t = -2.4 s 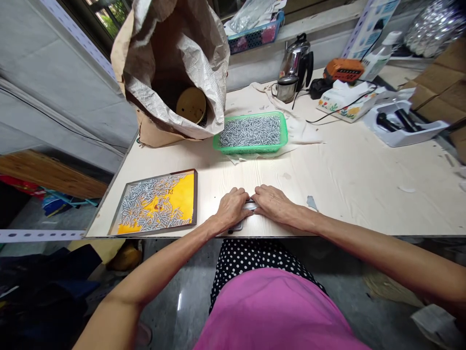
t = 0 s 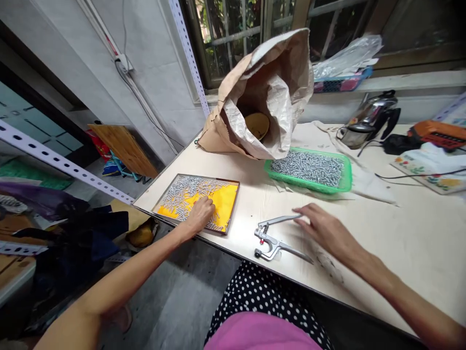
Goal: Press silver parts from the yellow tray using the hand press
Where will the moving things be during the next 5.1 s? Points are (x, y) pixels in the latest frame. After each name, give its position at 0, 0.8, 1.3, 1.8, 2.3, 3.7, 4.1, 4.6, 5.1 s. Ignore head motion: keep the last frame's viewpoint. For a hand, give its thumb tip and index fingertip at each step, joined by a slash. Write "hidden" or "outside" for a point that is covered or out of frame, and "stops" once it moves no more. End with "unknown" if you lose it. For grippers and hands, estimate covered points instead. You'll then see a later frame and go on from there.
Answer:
silver hand press pliers: (274, 240) (274, 235) (276, 236) (275, 235) (274, 237) (293, 234) (269, 233) (272, 235) (273, 236)
small silver metal pin: hidden (263, 244) (263, 244) (264, 244) (264, 247) hidden hidden hidden (279, 187)
left hand: (212, 211)/(211, 215) (265, 243)/(260, 248) (265, 244)/(258, 248) (267, 248)/(257, 248) (268, 250)/(258, 251) (294, 239)/(290, 237) (311, 273)/(311, 250) (259, 244)/(260, 242) (230, 209)/(230, 214)
right hand: (298, 219)/(291, 211) (292, 246)/(289, 249) (293, 248)/(289, 247) (294, 248)/(288, 248) (293, 256)/(290, 216) (299, 241)/(299, 239) (301, 219)/(300, 219) (260, 246)/(263, 246) (284, 187)/(280, 187)

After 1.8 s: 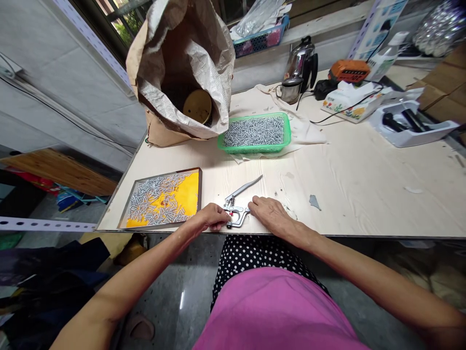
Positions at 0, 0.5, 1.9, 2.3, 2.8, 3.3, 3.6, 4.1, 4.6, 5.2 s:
silver hand press pliers: (237, 206) (238, 208) (252, 200) (234, 206) (235, 208) (229, 208) (229, 208) (235, 207) stops
small silver metal pin: (230, 218) (231, 220) hidden hidden hidden (223, 163) hidden hidden hidden hidden
small silver metal pin: hidden hidden hidden hidden hidden hidden (199, 197) (228, 213) stops
left hand: (234, 219)/(225, 224) (235, 221)/(225, 226) (254, 203)/(252, 203) (271, 225)/(268, 206) (221, 219)/(224, 217) (196, 199)/(197, 202) (199, 198)/(201, 200) (229, 211)/(227, 217) (229, 214)/(226, 222) (229, 215)/(227, 221)
right hand: (255, 211)/(252, 212) (257, 217)/(248, 185) (258, 203)/(259, 201) (258, 184)/(258, 184) (228, 220)/(232, 219) (226, 162)/(225, 162) (251, 155)/(248, 149) (252, 211)/(253, 211) stops

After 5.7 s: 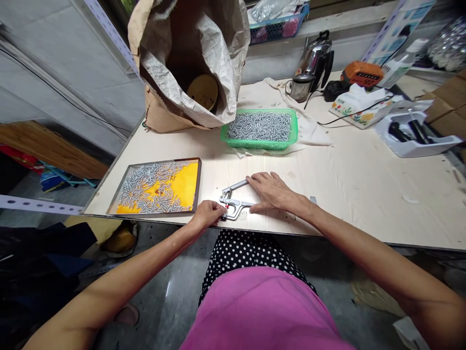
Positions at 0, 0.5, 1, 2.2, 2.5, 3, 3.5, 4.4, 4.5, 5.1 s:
silver hand press pliers: (235, 200) (235, 201) (247, 198) (237, 192) (231, 198) (233, 200) (234, 198) hidden hidden (234, 200)
left hand: (226, 209)/(224, 216) (224, 208)/(220, 217) (248, 206)/(252, 189) (255, 209)/(257, 194) (268, 225)/(268, 209) (266, 227)/(264, 212) (187, 195)/(188, 199) (190, 203)/(194, 200) (190, 202)/(194, 199) (224, 205)/(224, 209)
right hand: (250, 210)/(246, 180) (250, 205)/(249, 189) (253, 209)/(249, 183) (261, 189)/(255, 180) (256, 176)/(256, 176) (218, 210)/(219, 210) (247, 122)/(252, 114) unknown

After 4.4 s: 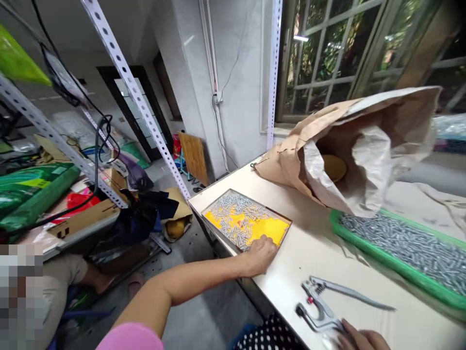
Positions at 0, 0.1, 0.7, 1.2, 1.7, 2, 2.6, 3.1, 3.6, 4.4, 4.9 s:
silver hand press pliers: hidden hidden (328, 298) (331, 298) (331, 296) (331, 296) (334, 299) (363, 316) (365, 317) (327, 296) (325, 301)
left hand: (269, 252)/(272, 252) (273, 253)/(276, 253) (313, 294)/(308, 297) (315, 298)/(305, 298) (314, 299)/(305, 300) (316, 301)/(306, 300) (316, 292)/(308, 292) (358, 332)/(372, 310) (369, 328)/(360, 320) outside (268, 241)/(267, 242)

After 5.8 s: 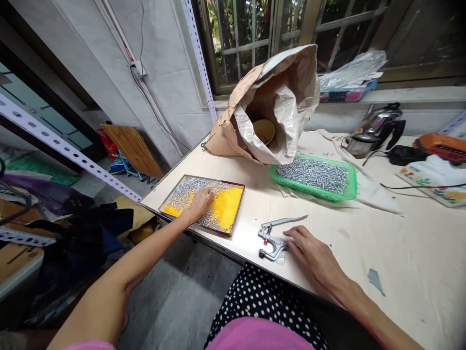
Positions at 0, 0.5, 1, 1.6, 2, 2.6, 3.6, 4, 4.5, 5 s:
silver hand press pliers: (275, 239) (275, 238) (278, 235) (278, 236) (277, 236) (294, 238) (279, 236) (278, 236) (279, 237) (282, 236)
left hand: (210, 199)/(211, 201) (217, 198)/(218, 201) (271, 242)/(267, 247) (270, 246)/(261, 250) (269, 245)/(263, 249) (297, 253)/(300, 233) (315, 280)/(320, 262) (310, 299)/(306, 288) (216, 200)/(213, 202) (221, 199)/(221, 203)
right hand: (289, 240)/(283, 237) (291, 249)/(287, 245) (297, 249)/(296, 251) (297, 251)/(296, 245) (297, 251)/(294, 216) (301, 252)/(302, 235) (314, 226)/(313, 226) (267, 242)/(267, 244) (301, 178)/(295, 174) (291, 253)/(287, 249)

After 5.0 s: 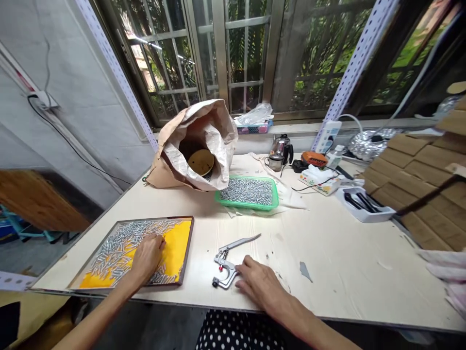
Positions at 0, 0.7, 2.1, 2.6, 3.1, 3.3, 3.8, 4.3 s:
silver hand press pliers: (230, 263) (232, 261) (232, 261) (232, 262) (243, 261) (247, 259) (250, 262) (239, 254)
left hand: (166, 242)/(166, 247) (223, 268)/(216, 280) (228, 275)/(217, 280) (230, 275)/(218, 280) (240, 274)/(240, 257) (246, 272)/(248, 251) (250, 267)/(247, 262) (255, 278)/(256, 259)
right hand: (240, 279)/(237, 276) (247, 271)/(245, 272) (246, 277)/(244, 248) (250, 272)/(243, 242) (251, 270)/(241, 244) (251, 272)/(245, 242) (255, 269)/(257, 264) (258, 251)/(256, 243)

